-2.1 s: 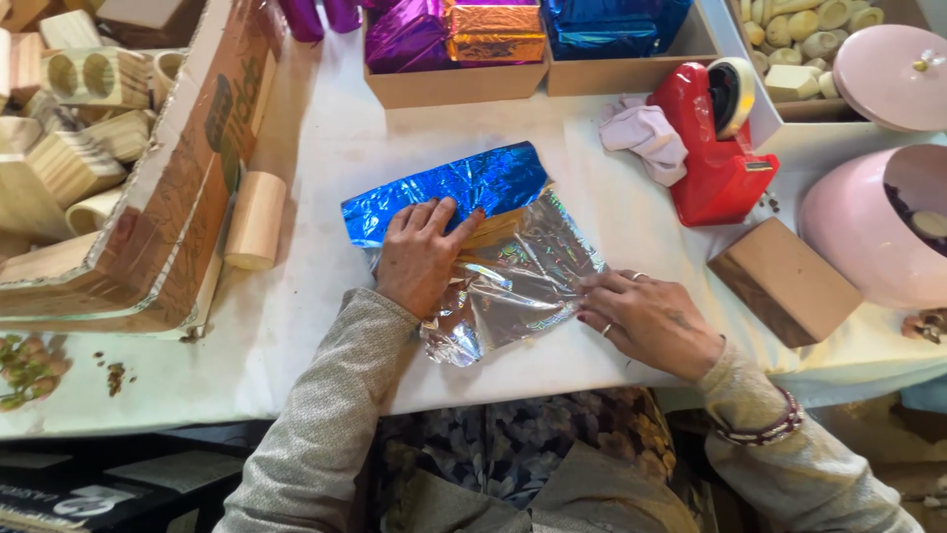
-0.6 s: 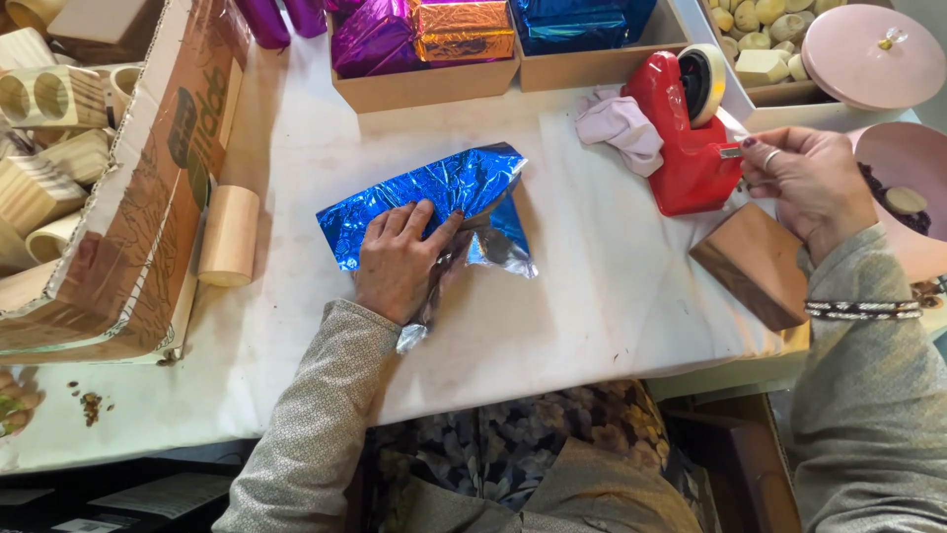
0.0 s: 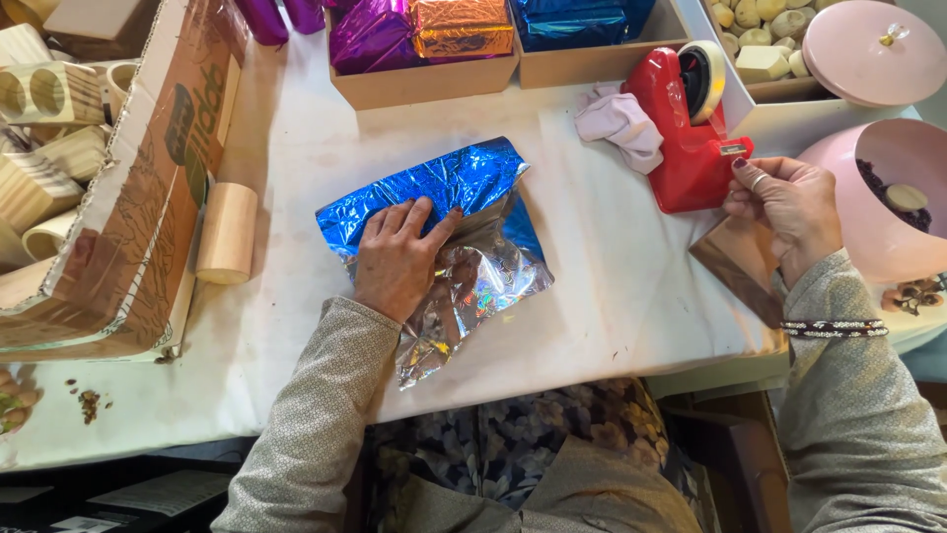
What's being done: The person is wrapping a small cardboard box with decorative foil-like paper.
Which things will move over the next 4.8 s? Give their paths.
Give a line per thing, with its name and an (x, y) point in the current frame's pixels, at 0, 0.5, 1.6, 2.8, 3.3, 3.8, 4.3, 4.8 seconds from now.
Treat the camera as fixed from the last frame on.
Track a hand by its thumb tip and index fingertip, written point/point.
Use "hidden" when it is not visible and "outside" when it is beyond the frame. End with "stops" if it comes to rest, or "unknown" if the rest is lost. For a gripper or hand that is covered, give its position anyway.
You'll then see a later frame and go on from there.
small cardboard box in blue foil wrapping paper: (451, 237) (442, 222) (436, 225) (449, 237) stops
left hand: (433, 242)/(456, 211) (454, 235)/(458, 210) (440, 243)/(446, 214) (434, 248)/(447, 212) (438, 243)/(442, 217) (434, 241)/(448, 188) (435, 267)/(451, 200) (441, 272)/(453, 205)
right hand: (741, 163)/(742, 170) (743, 164)/(752, 172) (455, 199)/(457, 202) (487, 217)/(487, 224) (462, 212)/(466, 221) (460, 218)/(469, 226) (470, 230)/(485, 235) (474, 236)/(486, 236)

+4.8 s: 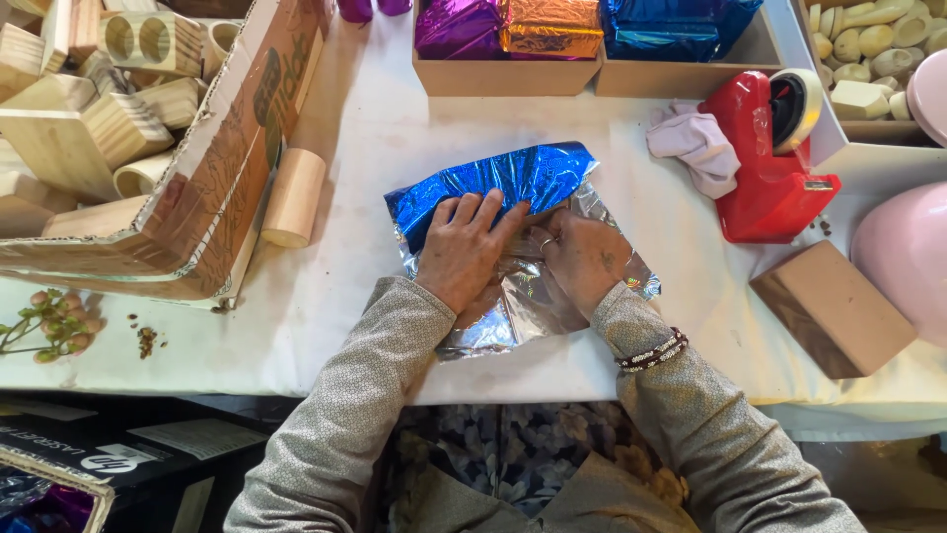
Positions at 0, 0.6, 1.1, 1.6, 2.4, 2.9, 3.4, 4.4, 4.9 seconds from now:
small cardboard box in blue foil wrapping paper: (511, 227) (514, 227) (504, 244) (496, 212) (491, 212) (483, 202) (512, 178) (499, 178) (507, 173)
left hand: (499, 267)/(523, 202) (514, 232)/(511, 216) (476, 335)/(481, 321) (448, 243)/(449, 234) (414, 174)/(402, 178) (403, 166)/(394, 167) (441, 221)/(428, 154) (409, 178)/(375, 134) (500, 184)/(486, 148)
right hand: (535, 235)/(547, 237) (601, 197)/(603, 193) (678, 168)/(631, 186) (733, 185)/(632, 179) (626, 269)/(565, 203) (569, 244)/(563, 218) (625, 162)/(619, 161) (577, 152)/(582, 157) (589, 138)/(592, 146)

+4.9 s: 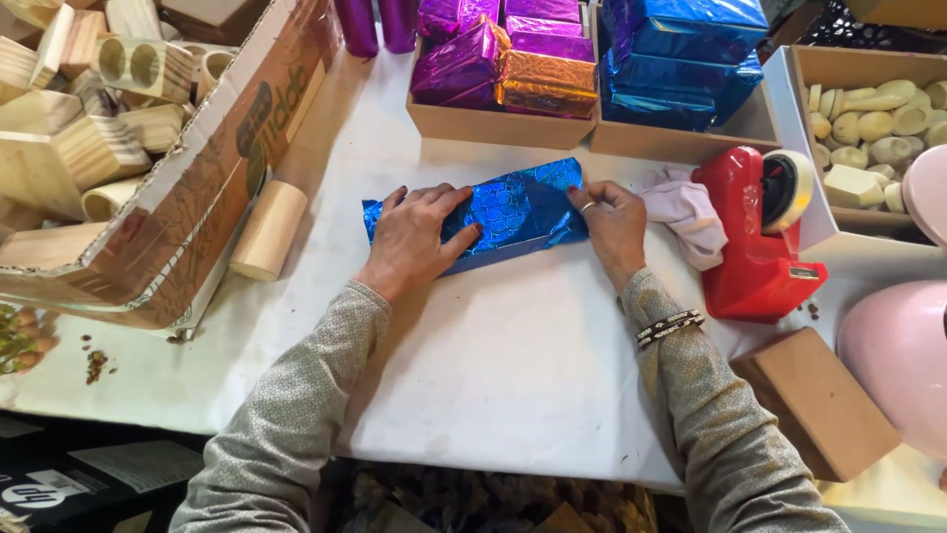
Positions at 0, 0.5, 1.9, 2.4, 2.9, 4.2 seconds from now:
small cardboard box in blue foil wrapping paper: (488, 218) (490, 217) (486, 262) (495, 275) (511, 248) (497, 253)
left hand: (477, 231)/(467, 193) (475, 229)/(465, 190) (481, 228)/(462, 207) (491, 281)/(475, 251) (488, 279)/(476, 232) (457, 240)/(448, 208)
right hand: (573, 191)/(576, 198) (582, 225)/(580, 173) (531, 225)/(529, 214) (547, 252)/(552, 237) (534, 268)/(551, 214) (535, 250)/(552, 221)

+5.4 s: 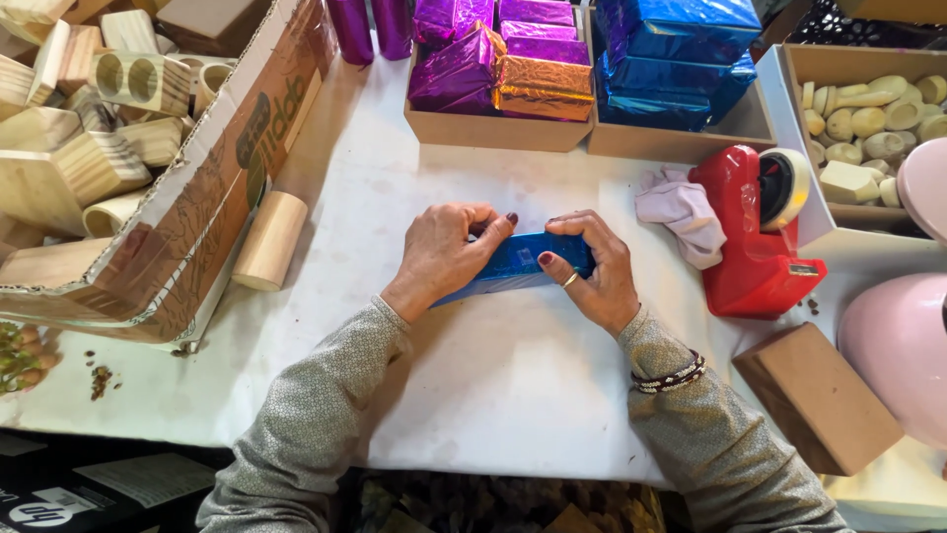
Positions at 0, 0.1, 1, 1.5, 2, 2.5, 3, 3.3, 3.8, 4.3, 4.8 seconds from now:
small cardboard box in blue foil wrapping paper: (518, 259) (519, 262) (522, 254) (534, 185) (581, 185) (589, 194) (538, 279) (543, 289) (531, 274) (582, 196) (543, 221)
left hand: (514, 225)/(501, 230) (532, 250)/(503, 239) (522, 286)/(514, 236) (514, 220)/(491, 188) (530, 256)/(512, 204) (463, 192)/(475, 186) (440, 192)/(470, 177) (474, 232)/(442, 233) (396, 157)/(412, 168) (513, 266)/(516, 203) (480, 207)/(487, 187)
right hand: (540, 257)/(553, 231) (540, 256)/(553, 231) (557, 244)/(551, 221) (620, 224)/(604, 181) (611, 210)/(587, 196) (629, 206)/(604, 187) (575, 247)/(543, 250) (571, 249)/(541, 252) (567, 246)/(532, 245) (619, 212)/(598, 188) (585, 226)/(558, 211)

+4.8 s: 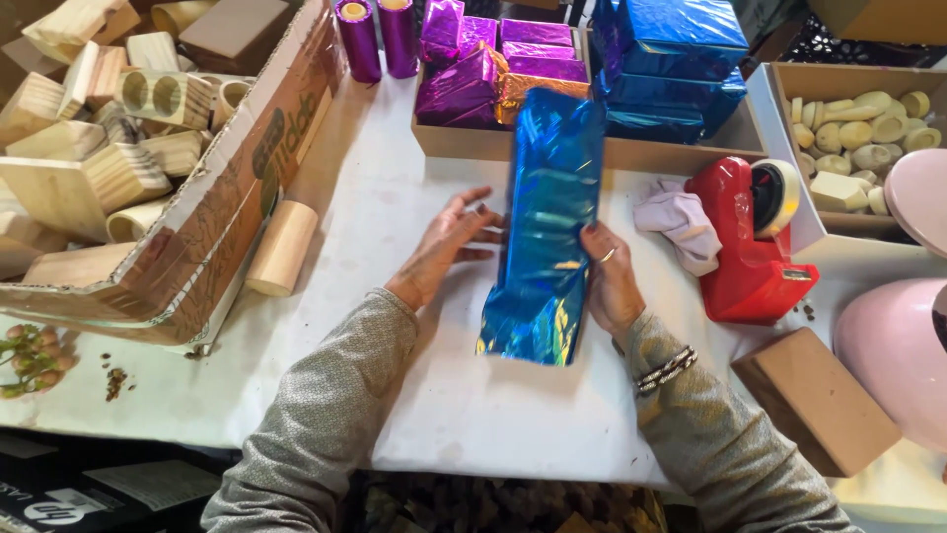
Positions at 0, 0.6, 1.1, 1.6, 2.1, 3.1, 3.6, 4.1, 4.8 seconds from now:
small cardboard box in blue foil wrapping paper: (547, 225) (541, 222) (580, 215) (573, 259) (543, 217) (543, 212) (544, 217) (540, 224) (546, 226)
left hand: (487, 212)/(493, 194) (518, 260)/(518, 222) (491, 228)/(491, 192) (532, 284)/(531, 228) (519, 255)/(517, 228) (546, 305)/(538, 271) (560, 318)/(538, 301) (512, 230)/(464, 177) (523, 249)/(505, 226)
right hand: (587, 229)/(561, 217) (571, 247)/(561, 226) (620, 209)/(581, 202) (602, 229)/(573, 229) (552, 255)/(560, 216) (521, 317)/(512, 307) (566, 282)/(544, 262) (580, 244)/(628, 207) (581, 254)/(598, 228)

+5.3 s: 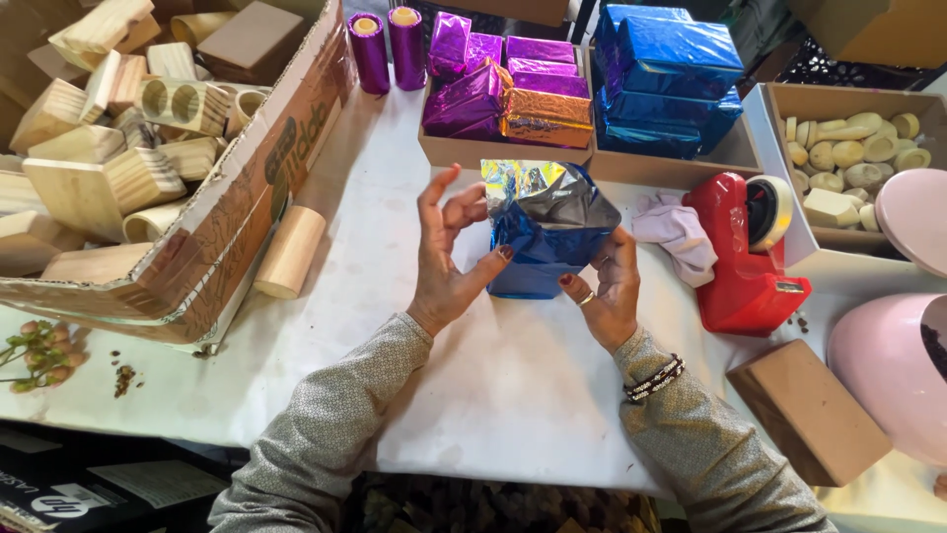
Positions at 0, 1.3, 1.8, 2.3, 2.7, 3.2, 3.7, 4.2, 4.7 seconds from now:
small cardboard box in blue foil wrapping paper: (542, 237) (549, 244) (545, 237) (540, 236) (544, 247) (542, 257) (548, 266) (552, 251) (554, 246)
left hand: (511, 253)/(454, 169) (507, 223)/(520, 233) (481, 212)/(468, 92) (529, 268)/(499, 218) (535, 274)/(515, 245) (543, 283)/(521, 213) (551, 230)/(575, 178) (570, 123)/(558, 73) (524, 283)/(502, 248)
right hand: (559, 274)/(594, 223) (556, 273)/(595, 215) (562, 270)/(598, 210) (574, 271)/(604, 225) (576, 277)/(596, 233) (559, 282)/(579, 243) (567, 283)/(581, 240) (556, 284)/(593, 228) (557, 281)/(593, 228)

